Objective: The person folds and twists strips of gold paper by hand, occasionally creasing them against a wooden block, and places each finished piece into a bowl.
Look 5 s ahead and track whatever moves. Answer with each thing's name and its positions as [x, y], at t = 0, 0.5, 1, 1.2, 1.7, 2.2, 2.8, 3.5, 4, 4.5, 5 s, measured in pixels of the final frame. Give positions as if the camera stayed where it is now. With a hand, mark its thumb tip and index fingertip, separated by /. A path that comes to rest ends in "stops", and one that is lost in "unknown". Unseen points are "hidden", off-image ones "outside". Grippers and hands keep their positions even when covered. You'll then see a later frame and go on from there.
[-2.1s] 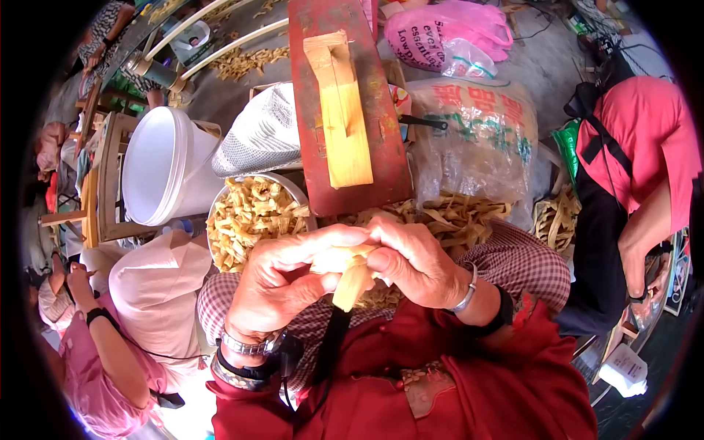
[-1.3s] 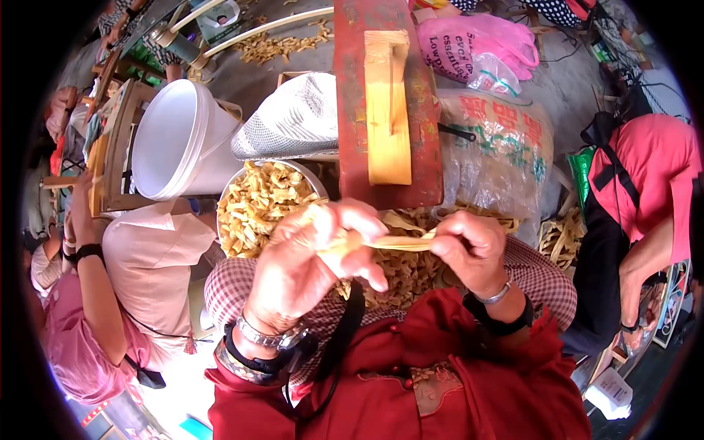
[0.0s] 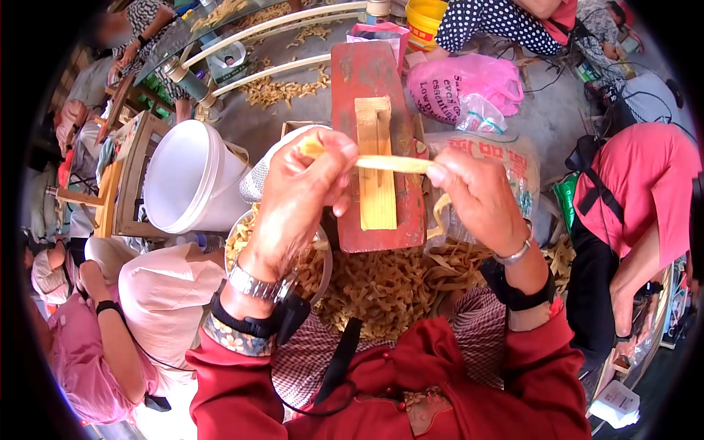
pale golden strip: [385, 164] [362, 271] [340, 357] [382, 271] [379, 288] [378, 290] [373, 290] [365, 264] [359, 269] [390, 168] [402, 253]
left hand: [351, 146]/[354, 150] [359, 245]/[353, 252] [399, 288]/[396, 294] [384, 294]/[388, 300] [373, 281]/[379, 272] [370, 290]/[379, 254] [358, 256]/[400, 274] [341, 246]/[349, 240] [324, 241]/[324, 244] [361, 149]/[362, 156] [365, 267]/[356, 269]
right hand: [432, 169]/[443, 177] [388, 281]/[404, 276] [361, 357]/[375, 349] [401, 277]/[399, 275] [387, 276]/[386, 294] [391, 286]/[387, 271] [391, 292]/[398, 253] [406, 275]/[413, 269] [401, 287]/[409, 290] [424, 178]/[432, 181] [421, 272]/[427, 259]

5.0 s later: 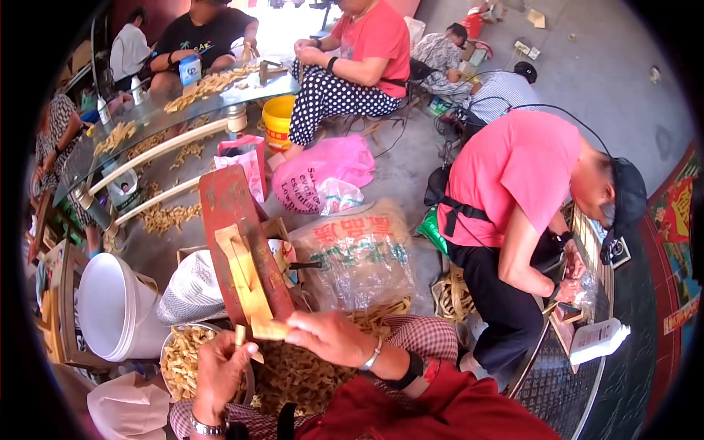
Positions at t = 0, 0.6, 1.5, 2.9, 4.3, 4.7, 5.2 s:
pale golden strip: [271, 329] [269, 427] [300, 416] [303, 403] [266, 274] [273, 393] [285, 398]
left hand: [254, 347]/[250, 351] [270, 375]/[285, 379] [298, 414]/[291, 413] [249, 403]/[282, 400] [225, 275]/[225, 280] [262, 367]/[262, 364] [273, 376]/[284, 380]
right hand: [288, 338]/[292, 329] [284, 438]/[284, 434] [296, 403]/[300, 408] [342, 375]/[334, 373] [279, 274]/[288, 273] [286, 391]/[292, 386] [291, 414]/[280, 413]

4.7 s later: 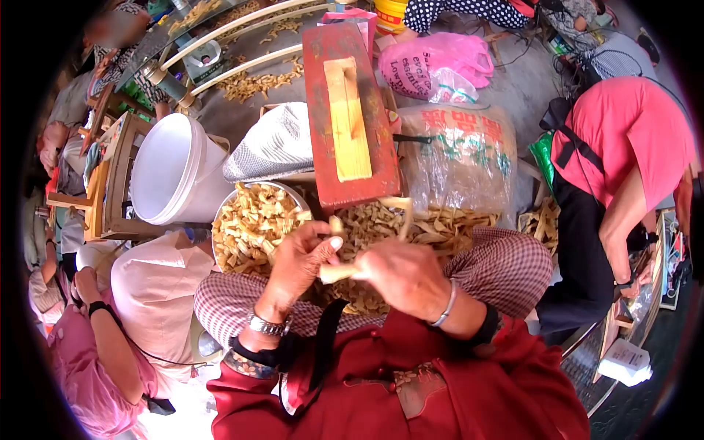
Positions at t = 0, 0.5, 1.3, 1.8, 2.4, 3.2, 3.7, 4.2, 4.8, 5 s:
pale golden strip: [343, 272] [352, 282] [365, 303] [370, 308] [369, 315] [360, 297] [375, 324] [366, 335] [359, 303] [355, 289]
left hand: [337, 237]/[337, 234] [346, 251]/[357, 260] [360, 296]/[351, 293] [372, 322]/[381, 287] [361, 302]/[395, 301] [340, 285]/[346, 287] [324, 345]/[344, 339] [366, 339]/[389, 335] [365, 306]/[371, 300] [357, 290]/[353, 293]
right hand: [361, 272]/[371, 268] [355, 304]/[341, 299] [360, 289]/[364, 289] [384, 287]/[381, 290] [407, 284]/[390, 278] [392, 301]/[401, 297] [420, 305]/[430, 297] [387, 317]/[369, 307] [365, 302]/[351, 279] [364, 294]/[370, 292]

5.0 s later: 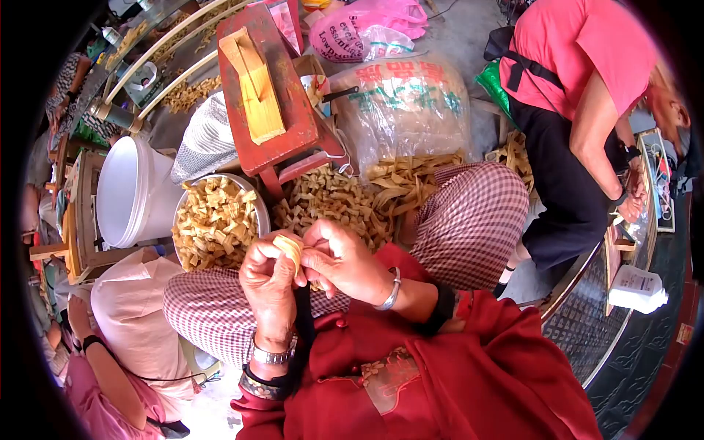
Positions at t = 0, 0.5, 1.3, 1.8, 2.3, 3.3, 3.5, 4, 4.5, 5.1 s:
pale golden strip: [289, 250] [281, 252] [308, 249] [309, 259] [324, 261] [332, 242] [328, 248] [296, 177] [262, 67] [254, 166]
left hand: [289, 249]/[286, 255] [281, 243]/[286, 243] [314, 259]/[308, 237] [305, 267]/[307, 254] [319, 281]/[324, 250] [315, 274]/[308, 243] [313, 273]/[308, 247] [270, 203]/[270, 202] [227, 74]/[224, 81] [243, 170]/[243, 170]
right hand: [301, 254]/[309, 252] [289, 282]/[283, 260] [311, 245]/[315, 232] [322, 236]/[314, 247] [331, 230]/[329, 241] [319, 254]/[320, 257] [329, 243]/[330, 245] [308, 157]/[302, 170] [276, 55]/[276, 62] [339, 130]/[347, 141]

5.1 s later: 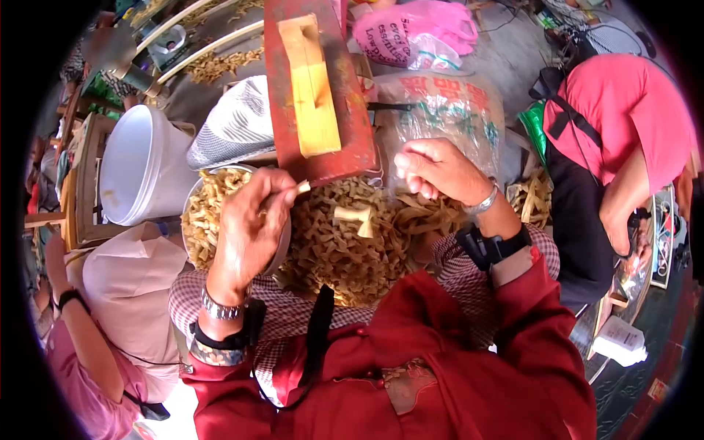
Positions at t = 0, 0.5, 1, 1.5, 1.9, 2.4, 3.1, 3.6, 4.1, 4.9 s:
pale golden strip: [303, 188] [319, 210] [325, 210] hidden hidden hidden hidden hidden hidden hidden
pale golden strip: hidden hidden [413, 203] [404, 190] [367, 283] [332, 312] [324, 342] [334, 331] [360, 311] [332, 303]
left hand: [289, 190]/[289, 190] [309, 216]/[311, 206] [315, 218]/[317, 204] [324, 230]/[326, 212] [356, 243]/[375, 265] [309, 302]/[320, 307] [319, 338]/[315, 311] [322, 329]/[338, 288] [284, 306]/[337, 314] [327, 295]/[327, 292]
right hand: [398, 162]/[402, 174] [414, 215]/[414, 215] [413, 210]/[417, 210] [409, 203]/[413, 210] [291, 359]/[287, 341] [346, 282]/[334, 267] [331, 334]/[335, 316] [338, 301]/[338, 274] [412, 257]/[400, 275] [346, 318]/[342, 300]

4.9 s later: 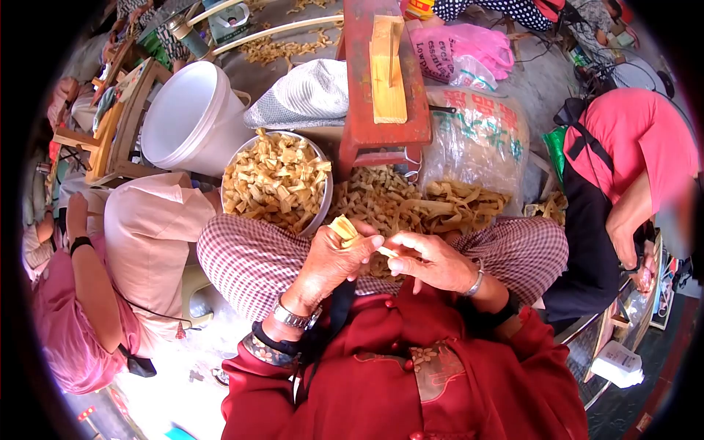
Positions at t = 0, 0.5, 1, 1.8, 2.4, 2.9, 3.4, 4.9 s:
pale golden strip: [380, 249] [396, 140] [418, 87] [369, 259] [375, 251] [388, 286] [394, 268] [391, 247]
left hand: [378, 238]/[376, 239] [350, 119]/[354, 125] [357, 67]/[357, 71] [374, 190]/[391, 208] [369, 252]/[369, 242] [382, 276]/[388, 255] [401, 279]/[408, 241] [333, 210]/[382, 222]
right hand: [391, 263]/[385, 251] [438, 152]/[449, 160] [439, 93]/[441, 93] [351, 320]/[352, 309] [379, 238]/[370, 252] [395, 270]/[396, 263] [410, 245]/[411, 252] [416, 251]/[418, 262]

